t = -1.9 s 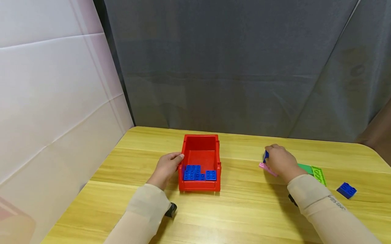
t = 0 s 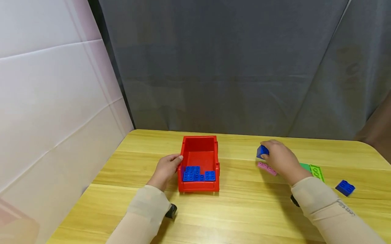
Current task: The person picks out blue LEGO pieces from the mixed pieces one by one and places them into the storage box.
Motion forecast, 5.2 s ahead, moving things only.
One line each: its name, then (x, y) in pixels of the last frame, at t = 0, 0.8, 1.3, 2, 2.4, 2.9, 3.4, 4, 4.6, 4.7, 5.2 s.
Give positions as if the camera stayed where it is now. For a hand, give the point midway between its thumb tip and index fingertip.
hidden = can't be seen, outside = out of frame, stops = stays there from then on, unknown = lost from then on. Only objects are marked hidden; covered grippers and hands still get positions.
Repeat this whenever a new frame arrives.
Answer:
blue square LEGO brick: (263, 152) (255, 152) (247, 152) (232, 152) (222, 153) (210, 156) (206, 158) (204, 161) (203, 165) (203, 165) hidden
right hand: (252, 149) (245, 150) (237, 151) (222, 152) (211, 153) (198, 155) (195, 158) (194, 160) (194, 162) (194, 162) (195, 165)

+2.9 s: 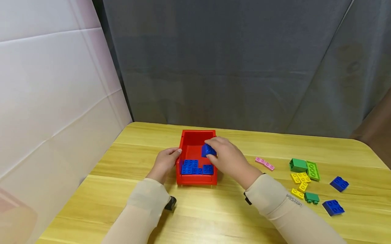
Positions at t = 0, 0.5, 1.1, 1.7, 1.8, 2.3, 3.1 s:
blue square LEGO brick: (208, 150) (204, 152) (202, 155) (202, 159) (202, 160) hidden hidden
right hand: (197, 149) (194, 152) (192, 154) (192, 156) (192, 156) (194, 159) (195, 163)

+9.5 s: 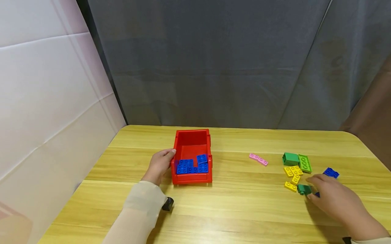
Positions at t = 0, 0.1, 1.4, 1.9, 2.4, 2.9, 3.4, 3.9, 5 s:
blue square LEGO brick: (318, 195) (318, 195) (323, 196) (323, 195) (323, 196) (320, 192) (306, 188) (288, 183) (243, 175)
right hand: (297, 189) (299, 189) (309, 196) (311, 196) (312, 195) (307, 191) (293, 187) (275, 184) (233, 175)

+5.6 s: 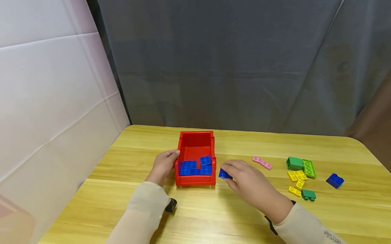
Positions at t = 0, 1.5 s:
blue square LEGO brick: (225, 174) (190, 152)
right hand: (213, 174) (180, 152)

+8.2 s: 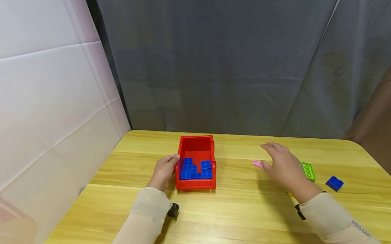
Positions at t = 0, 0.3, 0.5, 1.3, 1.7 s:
right hand: (252, 154) (264, 156) (272, 157) (305, 161) (317, 168)

